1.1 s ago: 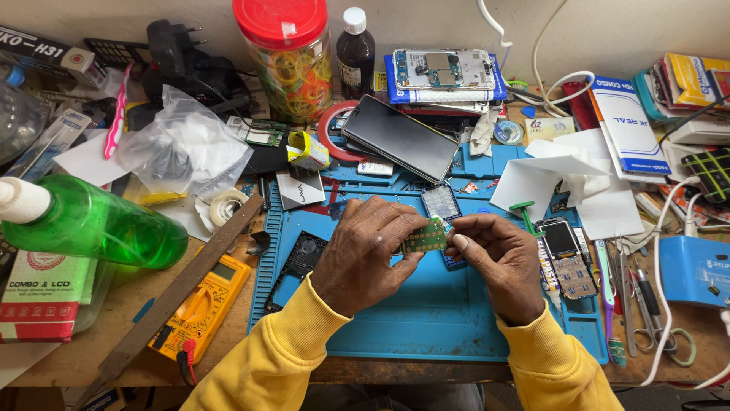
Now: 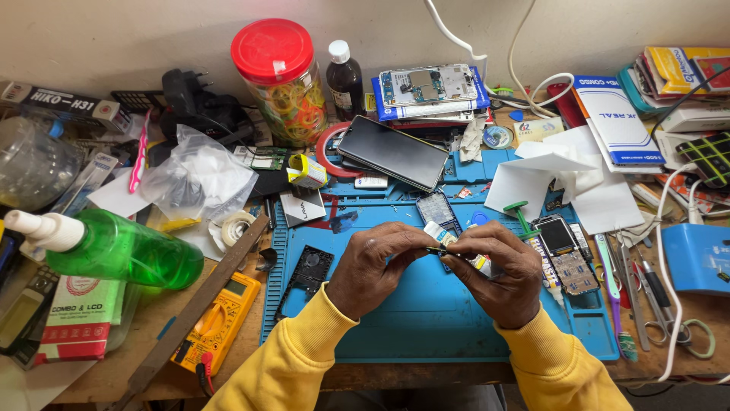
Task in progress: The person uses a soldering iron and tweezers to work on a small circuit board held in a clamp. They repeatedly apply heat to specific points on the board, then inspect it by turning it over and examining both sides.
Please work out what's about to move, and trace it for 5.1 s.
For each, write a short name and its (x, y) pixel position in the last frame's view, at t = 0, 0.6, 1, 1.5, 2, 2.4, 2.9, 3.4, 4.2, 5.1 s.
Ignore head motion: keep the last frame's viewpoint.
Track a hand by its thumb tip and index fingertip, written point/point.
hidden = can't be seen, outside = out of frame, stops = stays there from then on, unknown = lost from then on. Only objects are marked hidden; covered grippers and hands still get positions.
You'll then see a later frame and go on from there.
small green phone circuit board: (431, 249) (422, 250) (421, 254) (418, 268) (416, 273) (416, 272) (412, 284) (415, 282) (415, 287) (391, 278)
small black eye loupe: (268, 258) (268, 258) (268, 258) (268, 258) (268, 258) (268, 258) (268, 258) (268, 258) (268, 258) (264, 273)
left hand: (424, 253)/(433, 242) (430, 256)/(436, 236) (428, 259)/(435, 242) (426, 255)/(433, 239) (424, 253)/(434, 241) (423, 253)/(433, 243) (412, 280)/(418, 269) (416, 312)/(411, 276) (412, 295)/(403, 267) (259, 288)/(254, 267)
right hand: (442, 258)/(452, 244) (455, 246)/(453, 234) (453, 245)/(450, 237) (451, 243)/(447, 232) (450, 245)/(441, 232) (451, 241)/(444, 225) (492, 229)/(498, 216) (604, 361)/(611, 355) (496, 316)/(503, 314) (494, 316)/(491, 305)

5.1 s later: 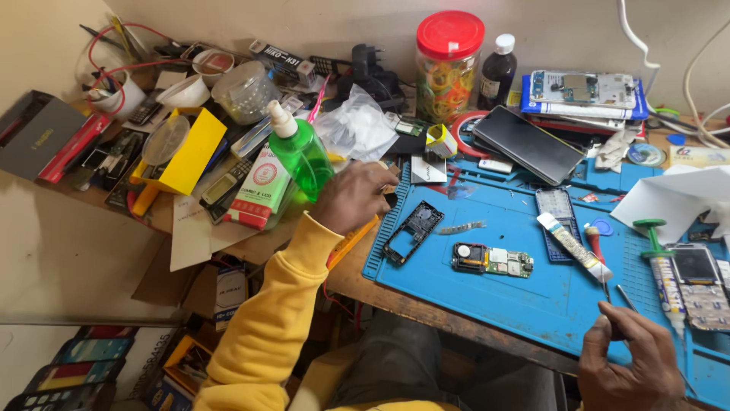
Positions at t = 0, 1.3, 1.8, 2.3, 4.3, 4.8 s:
small black eye loupe: (389, 195) (546, 340) hidden hidden hidden hidden
left hand: (388, 201)/(392, 182) (558, 340)/(592, 307) (569, 314)/(599, 278) (564, 285)/(594, 250) unknown
right hand: (599, 320)/(601, 308) (567, 338)/(570, 322) (600, 294)/(612, 282) (634, 332)/(648, 329) outside (623, 315)/(632, 310)

